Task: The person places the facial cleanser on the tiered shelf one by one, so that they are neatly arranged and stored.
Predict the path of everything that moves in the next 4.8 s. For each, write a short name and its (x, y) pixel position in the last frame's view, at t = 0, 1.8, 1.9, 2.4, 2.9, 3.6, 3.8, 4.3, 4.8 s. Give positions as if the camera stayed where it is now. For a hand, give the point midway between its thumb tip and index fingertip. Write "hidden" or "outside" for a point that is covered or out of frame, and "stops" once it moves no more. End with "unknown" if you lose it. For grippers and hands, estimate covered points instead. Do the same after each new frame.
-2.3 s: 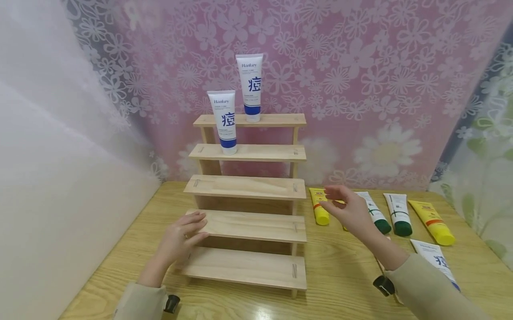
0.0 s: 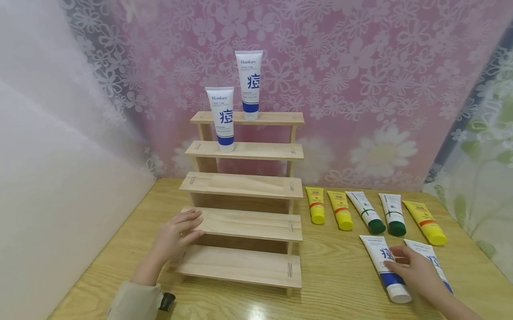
white and blue facial cleanser tube: (385, 267) hidden (384, 266) (379, 251) (370, 229) (352, 209) (348, 203) (331, 183) (315, 159)

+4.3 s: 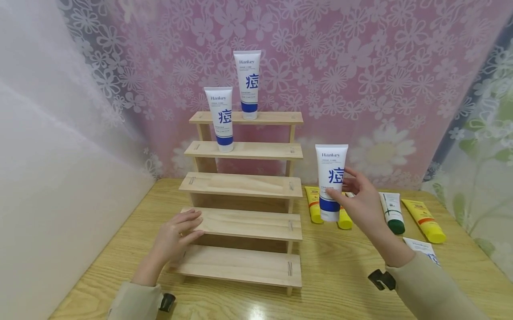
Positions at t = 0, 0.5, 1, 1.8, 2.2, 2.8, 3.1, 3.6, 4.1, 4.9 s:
white and blue facial cleanser tube: (330, 182) (314, 159) (295, 137) (279, 121) stops
right hand: (340, 177) (322, 155) (303, 135) (286, 119) (285, 118) (286, 118) stops

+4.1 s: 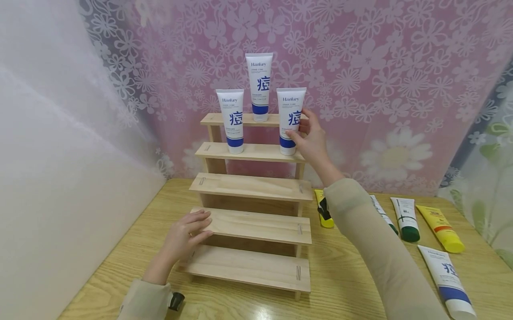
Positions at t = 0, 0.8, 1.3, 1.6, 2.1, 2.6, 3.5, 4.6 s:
right hand: (298, 120) (299, 123) (310, 131) (317, 138) (333, 158) (352, 180) (382, 212) (431, 249)

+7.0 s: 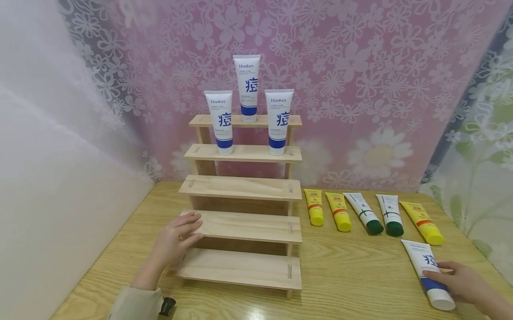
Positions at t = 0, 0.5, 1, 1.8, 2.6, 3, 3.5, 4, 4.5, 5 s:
white and blue facial cleanser tube: hidden hidden hidden (369, 232) (333, 212) (315, 201) (290, 182) (264, 168) (242, 161) (232, 159)

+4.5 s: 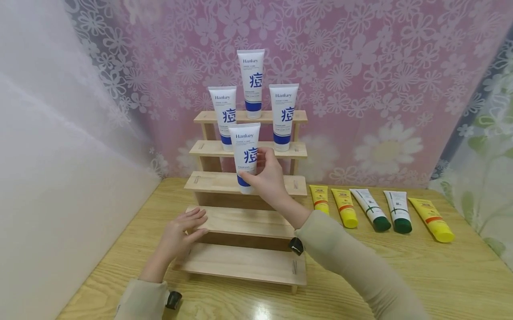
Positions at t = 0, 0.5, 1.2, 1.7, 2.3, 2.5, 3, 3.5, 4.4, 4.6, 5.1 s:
white and blue facial cleanser tube: (246, 158) (236, 155) (226, 154) (222, 156) stops
right hand: (253, 160) (243, 156) (233, 156) (228, 157) (232, 157) (236, 159) (249, 166) (267, 178) (308, 188) (315, 190) (324, 195)

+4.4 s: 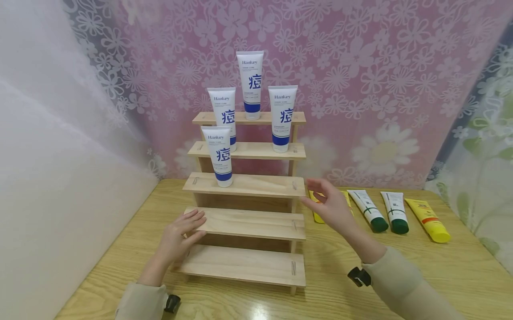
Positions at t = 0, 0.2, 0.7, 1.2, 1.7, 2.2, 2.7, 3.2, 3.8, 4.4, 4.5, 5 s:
yellow facial cleanser tube: (317, 205) (317, 205) (317, 205) (317, 205) (318, 204) (318, 204) (317, 204) (316, 204) (317, 198) (320, 187) (320, 186) (324, 183)
right hand: (307, 189) (314, 191) (322, 196) (328, 195) (326, 196) (327, 198) (324, 204) (323, 202) (326, 196) (329, 189) (330, 188) (333, 186)

